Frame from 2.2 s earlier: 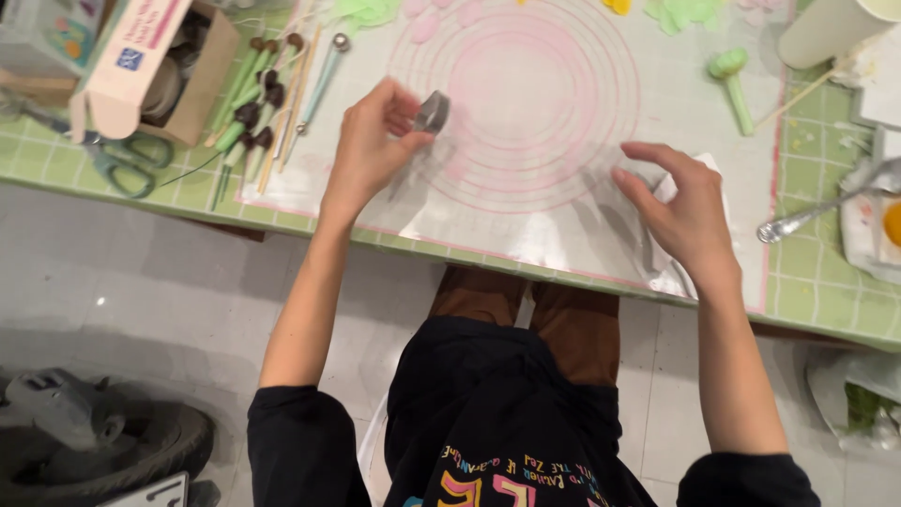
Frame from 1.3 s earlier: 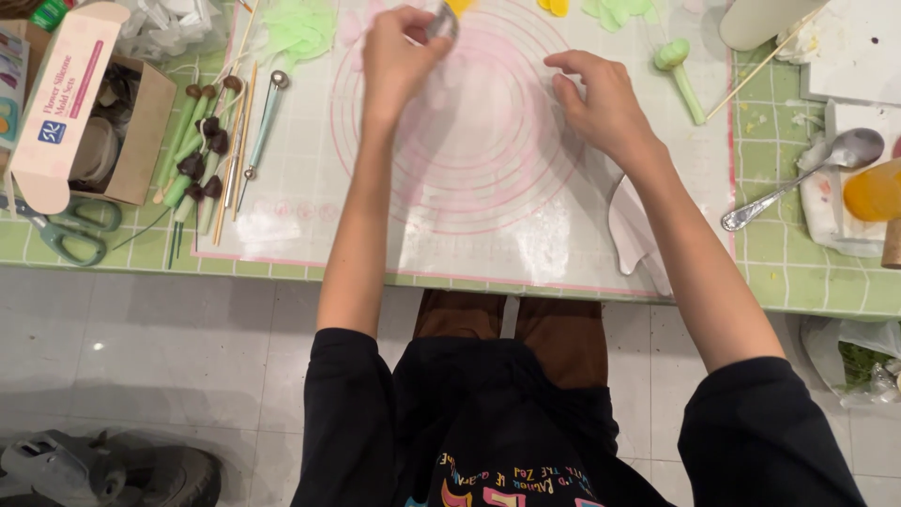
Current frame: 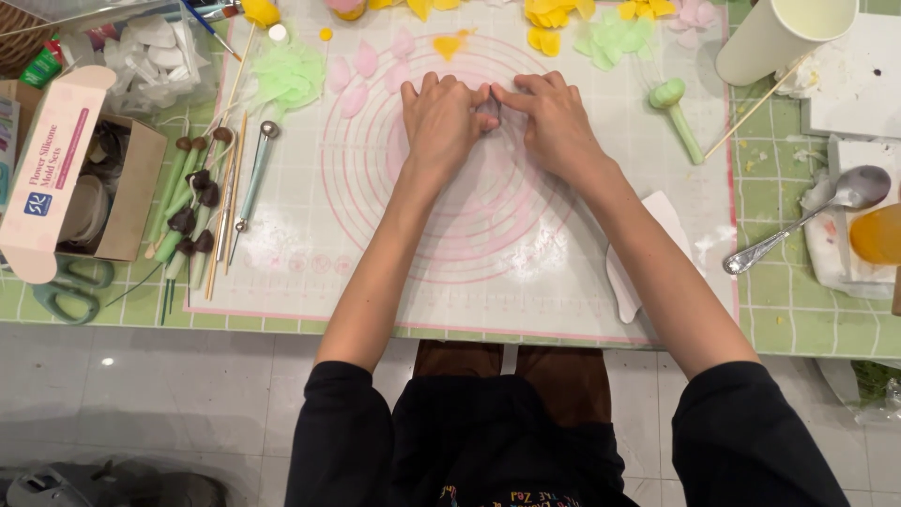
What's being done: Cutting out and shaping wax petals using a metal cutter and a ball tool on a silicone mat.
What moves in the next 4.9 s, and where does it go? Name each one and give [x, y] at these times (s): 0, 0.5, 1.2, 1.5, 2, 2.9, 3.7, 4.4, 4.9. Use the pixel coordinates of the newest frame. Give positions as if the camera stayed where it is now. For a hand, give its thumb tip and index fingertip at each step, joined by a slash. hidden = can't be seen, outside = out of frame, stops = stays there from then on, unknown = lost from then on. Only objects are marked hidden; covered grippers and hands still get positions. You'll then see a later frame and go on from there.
metal petal cutter: [489, 107] [491, 111] [486, 99] [488, 96] [485, 95] [508, 130] [581, 242] [566, 274] [570, 275]
white leaf-shaped mold top half: [636, 259] [636, 259] [636, 259] [636, 259] [636, 259] [636, 259] [636, 259] [636, 259] [664, 245]
pink wax petal: hidden hidden hidden hidden hidden [507, 127] [581, 230] [656, 228] [631, 222]
left hand: [494, 118]/[487, 92] [496, 120]/[477, 98] [489, 117]/[488, 81] [490, 115]/[482, 83] [490, 118]/[486, 79] [505, 130]/[511, 102] [575, 235]/[590, 206] [557, 257]/[585, 237] [624, 209]/[625, 207]
right hand: [536, 117]/[497, 91] [537, 114]/[498, 92] [543, 99]/[515, 57] [542, 102]/[514, 71] [542, 107]/[513, 74] [518, 155]/[517, 103] [606, 233]/[601, 211] [680, 249]/[670, 234] [622, 304]/[656, 259]

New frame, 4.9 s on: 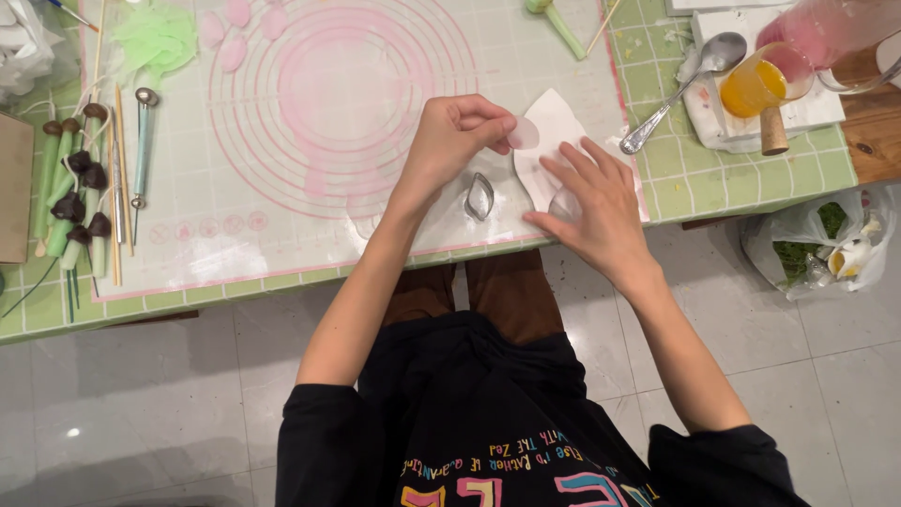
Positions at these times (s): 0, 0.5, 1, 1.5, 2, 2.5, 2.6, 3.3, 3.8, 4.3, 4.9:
white leaf-shaped mold top half: [549, 145] [597, 92] [599, 109] [573, 117] [573, 144] [568, 151] [569, 152] [564, 154] [559, 153] [553, 150] [561, 146]
pink wax petal: [520, 134] [551, 162] [566, 164] [566, 185] stops
left hand: [509, 123]/[511, 122] [553, 173]/[557, 163] [560, 173]/[569, 151] [555, 180]/[556, 173] [547, 172]/[556, 142] [536, 183]/[544, 168] [532, 186]/[544, 168] [568, 224]/[568, 218] [571, 239]/[575, 195] [556, 210]/[576, 183] [553, 196]/[561, 186]
right hand: [531, 214]/[546, 160] [657, 90]/[638, 99] [642, 110]/[625, 118] [615, 149]/[609, 143] [600, 198]/[599, 182] [573, 224]/[581, 199] [572, 227]/[581, 202] [619, 218]/[602, 190] [592, 208]/[586, 191] [580, 217]/[582, 185] [595, 195]/[590, 180]

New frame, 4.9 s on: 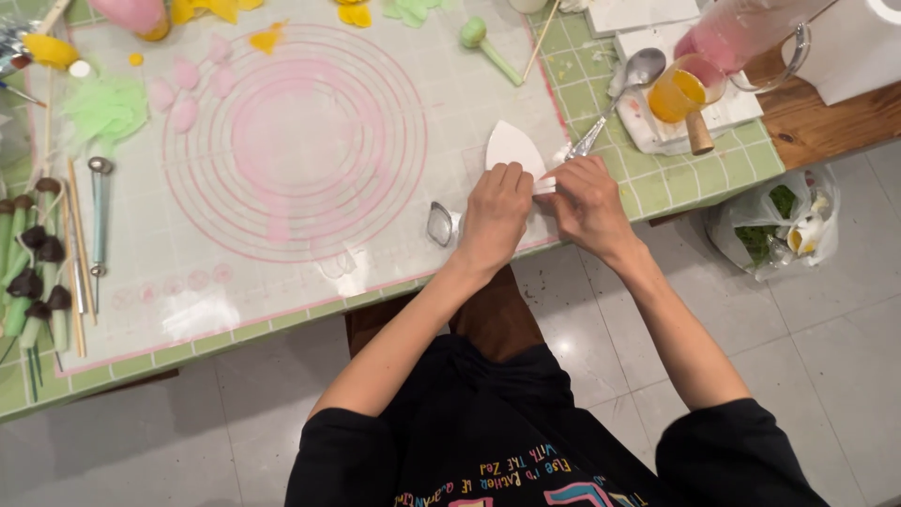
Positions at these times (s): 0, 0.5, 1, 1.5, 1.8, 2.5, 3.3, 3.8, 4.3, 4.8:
white leaf-shaped mold top half: [515, 156] [520, 160] [519, 160] [523, 159] [524, 162] [522, 165] [524, 140] [520, 143] [510, 144] [510, 144]
pink wax petal: [526, 193] [526, 193] [526, 193] [526, 193] [526, 193] [526, 193] [526, 193] [530, 192] [535, 189] [550, 198]
left hand: [516, 205]/[522, 193] [505, 199]/[514, 187] [498, 194]/[506, 188] [501, 189]/[510, 182] [498, 187]/[506, 180] [537, 231]/[528, 171] [510, 180]/[517, 173] [531, 220]/[520, 192] [530, 192]/[529, 189] [556, 239]/[549, 219]
right hand: [555, 199]/[547, 184] [540, 197]/[533, 178] [552, 189]/[535, 177] [547, 190]/[532, 172] [558, 190]/[533, 172] [558, 191]/[531, 177] [562, 201]/[564, 160] [549, 218]/[575, 147] [566, 218]/[559, 198] [590, 140]/[510, 136]

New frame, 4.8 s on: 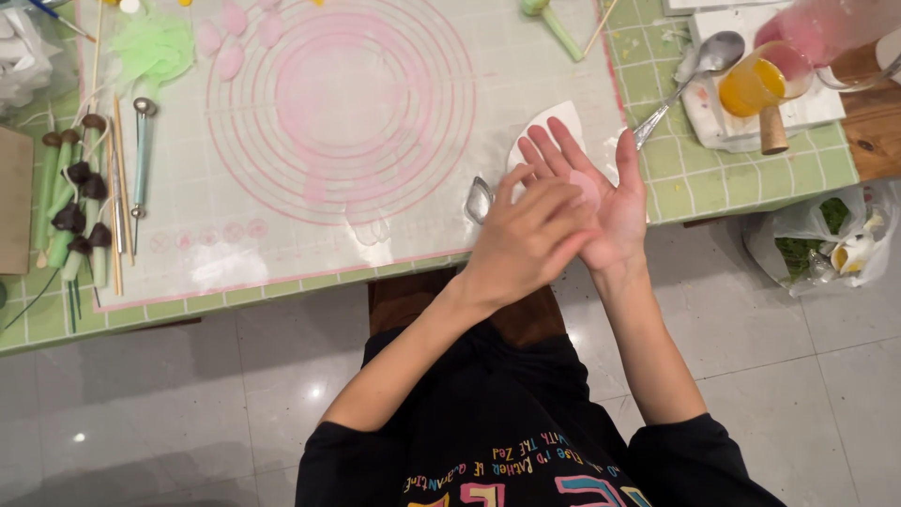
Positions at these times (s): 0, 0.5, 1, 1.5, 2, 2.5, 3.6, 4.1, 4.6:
light blue ball tool: [141, 159] [141, 159] [142, 151] [468, 195] [495, 187] [486, 189] [407, 179] [179, 197] [174, 218]
pink wax petal: [583, 192] [551, 181] [501, 179] [520, 173] [540, 171] [541, 176] [527, 173] [494, 185] [471, 190]
left hand: [586, 237]/[581, 215] [234, 185]/[226, 171] [144, 163]/[134, 168] [480, 201]/[464, 194] [500, 192]/[484, 201] [492, 193]/[481, 192] [404, 190]/[414, 191] [219, 197]/[192, 180] [473, 177]/[467, 176]
right hand: [635, 133]/[548, 120] [553, 140]/[523, 111] [530, 109]/[459, 109] [562, 97]/[473, 106] [594, 109]/[508, 114] [599, 105]/[514, 109] [589, 104]/[507, 88] [551, 108]/[462, 93] [518, 117]/[438, 116]

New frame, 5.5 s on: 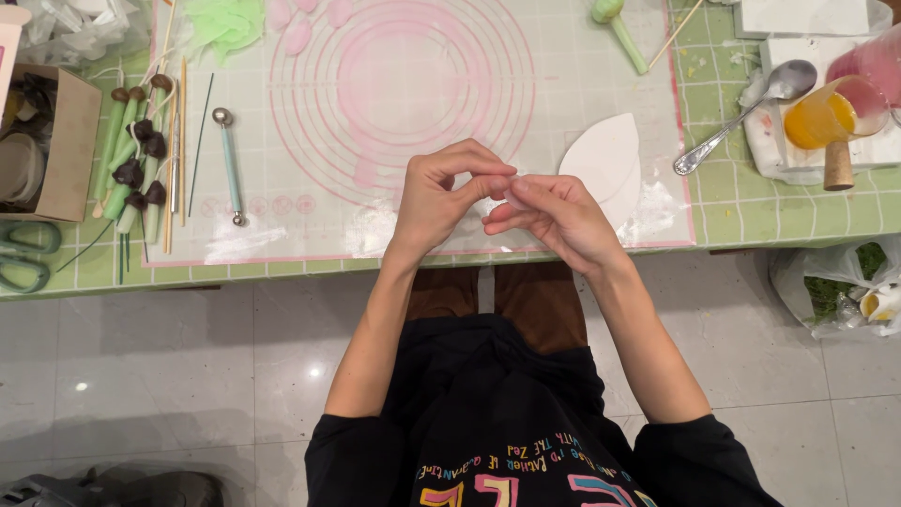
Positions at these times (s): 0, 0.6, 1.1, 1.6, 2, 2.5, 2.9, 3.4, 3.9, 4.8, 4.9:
metal petal cutter: [523, 205] [523, 205] [523, 205] [523, 205] [525, 211] [363, 134] stops
pink wax petal: [510, 186] [506, 189] [482, 158] [357, 116] [274, 89] stops
left hand: [504, 183]/[511, 173] [490, 176]/[496, 172] [478, 160]/[472, 165] [287, 88]/[250, 68] [535, 248]/[538, 182] [377, 157]/[346, 94] [376, 162]/[357, 114] [375, 156]/[352, 109] [377, 158]/[354, 114] stops
right hand: [525, 183]/[497, 190] [515, 183]/[489, 184] [518, 167]/[492, 151] [526, 250]/[526, 170] [571, 204]/[560, 151] [510, 170]/[495, 138] [392, 149]/[382, 109] [382, 150]/[362, 105] [381, 155]/[365, 116] stops

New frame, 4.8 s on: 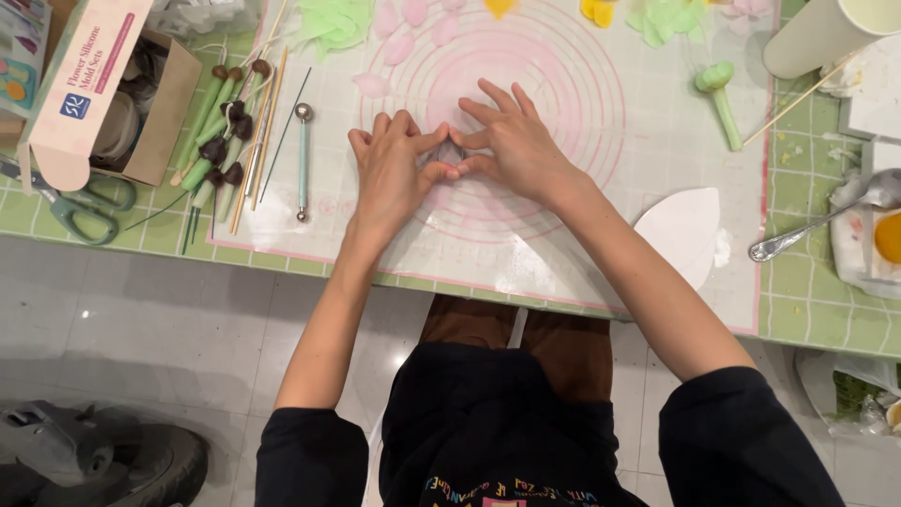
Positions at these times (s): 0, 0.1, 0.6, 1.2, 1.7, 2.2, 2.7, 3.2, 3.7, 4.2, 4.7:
metal petal cutter: [448, 152] [446, 155] [437, 158] [439, 164] [377, 146] [364, 130] [380, 131] [381, 133] [384, 134] hidden hidden
left hand: [459, 178]/[448, 132] [456, 181]/[445, 136] [448, 184]/[437, 145] [449, 195]/[440, 143] [369, 136]/[380, 122] [373, 134]/[372, 116] [383, 147]/[384, 117] [384, 148]/[385, 119] [387, 147]/[388, 123] [433, 141]/[401, 123] [396, 139]/[387, 110]
right hand: [460, 176]/[452, 139] [464, 175]/[453, 136] [477, 166]/[453, 138] [470, 170]/[455, 133] [461, 161]/[444, 130] [440, 159]/[437, 148] [434, 149]/[438, 123] [440, 142]/[448, 143] [441, 153]/[446, 153] [442, 157]/[446, 158] [449, 142]/[447, 143]

